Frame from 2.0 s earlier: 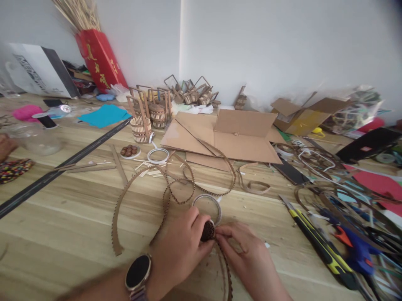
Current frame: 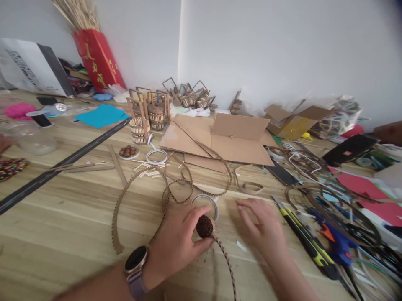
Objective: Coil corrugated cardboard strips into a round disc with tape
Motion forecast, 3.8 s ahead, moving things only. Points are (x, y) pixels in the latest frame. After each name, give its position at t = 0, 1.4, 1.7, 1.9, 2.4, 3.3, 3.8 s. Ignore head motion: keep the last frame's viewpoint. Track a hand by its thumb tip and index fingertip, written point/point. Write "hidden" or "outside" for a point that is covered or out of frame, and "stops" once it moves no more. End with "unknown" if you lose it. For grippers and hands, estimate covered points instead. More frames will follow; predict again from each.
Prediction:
corrugated cardboard strip coil: (204, 227) (205, 222) (214, 223) (210, 226) (212, 230) (210, 223) (209, 227)
left hand: (203, 235)/(211, 211) (209, 232)/(227, 225) (210, 230)/(207, 205) (205, 226)/(207, 216) (204, 227)/(217, 222) (206, 224)/(211, 213) (204, 223)/(213, 216)
right hand: (238, 208)/(234, 206) (215, 230)/(216, 252) (219, 225)/(219, 248) (215, 227)/(215, 251) (214, 229)/(210, 243) (216, 222)/(216, 243) (211, 226)/(215, 245)

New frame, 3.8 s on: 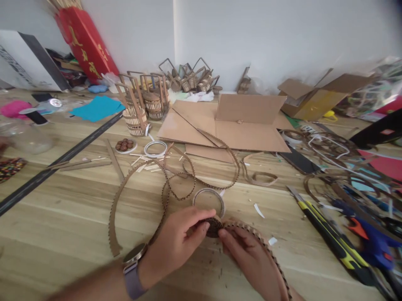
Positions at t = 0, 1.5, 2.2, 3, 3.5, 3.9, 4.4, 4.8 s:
corrugated cardboard strip coil: (213, 227) (212, 221) (214, 225) (214, 224) (216, 219) (215, 221) (214, 227) (214, 223)
left hand: (207, 223)/(218, 215) (208, 222)/(218, 208) (207, 227)/(220, 211) (204, 222)/(218, 209) (209, 224)/(213, 202) (205, 220)/(218, 206) stops
right hand: (215, 226)/(221, 246) (219, 223)/(224, 247) (220, 224)/(231, 248) (218, 225)/(231, 251) (221, 223)/(228, 244) (221, 224)/(227, 247) (216, 226)/(229, 250) (220, 224)/(225, 244)

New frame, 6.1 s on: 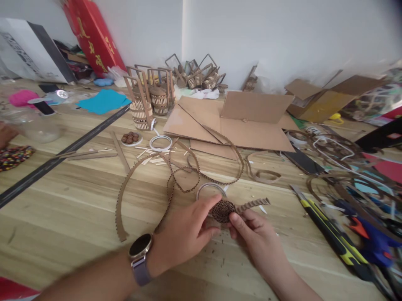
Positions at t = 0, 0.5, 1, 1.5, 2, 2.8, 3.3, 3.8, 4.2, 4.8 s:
corrugated cardboard strip coil: (222, 211) (219, 217) (219, 220) (219, 219) (219, 218) (220, 219) (220, 218) (219, 215) stops
left hand: (213, 227)/(220, 199) (211, 227)/(221, 204) (209, 227)/(224, 209) (209, 226)/(224, 204) (208, 225)/(223, 207) (219, 232)/(219, 205) (212, 228)/(222, 207) (214, 224)/(223, 203) (212, 220)/(222, 200) (211, 219)/(221, 199)
right hand: (229, 212)/(231, 231) (219, 221)/(229, 242) (220, 221)/(233, 244) (220, 218)/(234, 243) (220, 220)/(234, 243) (222, 219)/(234, 245) (219, 221)/(233, 245) (221, 220)/(234, 247) (220, 222)/(226, 233) (226, 215)/(229, 228)

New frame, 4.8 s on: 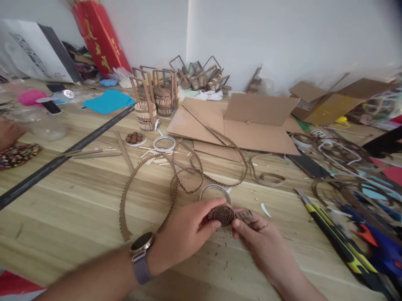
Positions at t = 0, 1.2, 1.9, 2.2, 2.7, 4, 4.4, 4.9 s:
corrugated cardboard strip coil: (221, 215) (223, 218) (222, 221) (221, 218) (222, 218) (222, 221) stops
left hand: (215, 221)/(225, 201) (215, 223)/(229, 203) (213, 224)/(230, 206) (218, 225)/(221, 198) (216, 218)/(221, 199) (216, 232)/(226, 204) (218, 239)/(226, 203) (219, 238)/(225, 202)
right hand: (230, 218)/(233, 231) (228, 217)/(235, 236) (228, 218)/(229, 231) (229, 217)/(232, 233) (228, 220)/(231, 232) (229, 222)/(225, 226) (225, 223)/(223, 228) (222, 225)/(224, 233)

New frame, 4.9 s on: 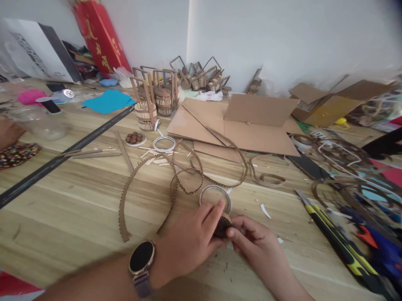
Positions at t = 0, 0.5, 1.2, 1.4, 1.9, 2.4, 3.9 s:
left hand: (219, 239)/(225, 203) (224, 235)/(231, 205) (221, 234)/(223, 209) (220, 236)/(224, 213) (218, 237)/(227, 211) (223, 240)/(227, 212) (222, 231)/(222, 201)
right hand: (222, 226)/(224, 234) (225, 225)/(224, 234) (221, 226)/(227, 239) (222, 227)/(229, 240) (223, 227)/(230, 240) (226, 229)/(228, 241) (223, 227)/(215, 222)

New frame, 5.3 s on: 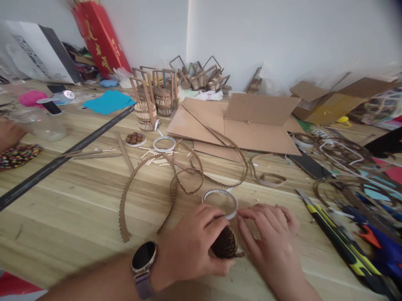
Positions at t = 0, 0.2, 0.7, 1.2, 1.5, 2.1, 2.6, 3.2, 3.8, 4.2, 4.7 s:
corrugated cardboard strip coil: (224, 242) (225, 244) (228, 248) (222, 229) (221, 226) (222, 228) (222, 229) (224, 231) stops
thin white tape roll: (220, 205) (221, 205) (224, 207) (218, 191) stops
short piece of white tape: hidden hidden (257, 242) (254, 220) (247, 226) (240, 227) (237, 227) (236, 224) (233, 223) (232, 223) (233, 227)
left hand: (235, 263)/(231, 225) (233, 265)/(230, 228) (240, 271)/(237, 235) (226, 244)/(228, 214) (224, 242)/(228, 212) (227, 245)/(229, 212) (227, 247)/(231, 215) (230, 248)/(233, 216) (228, 248)/(232, 215) (224, 247)/(232, 217) (225, 247)/(231, 211)
right hand: (241, 217)/(238, 217) (241, 218)/(240, 220) (250, 208)/(250, 213) (262, 220)/(256, 218) (256, 223)/(248, 224) (245, 225)/(237, 226) (242, 226)/(236, 221) (238, 229)/(235, 224) (233, 227)/(231, 217) (233, 231)/(232, 205) (231, 232)/(228, 223)

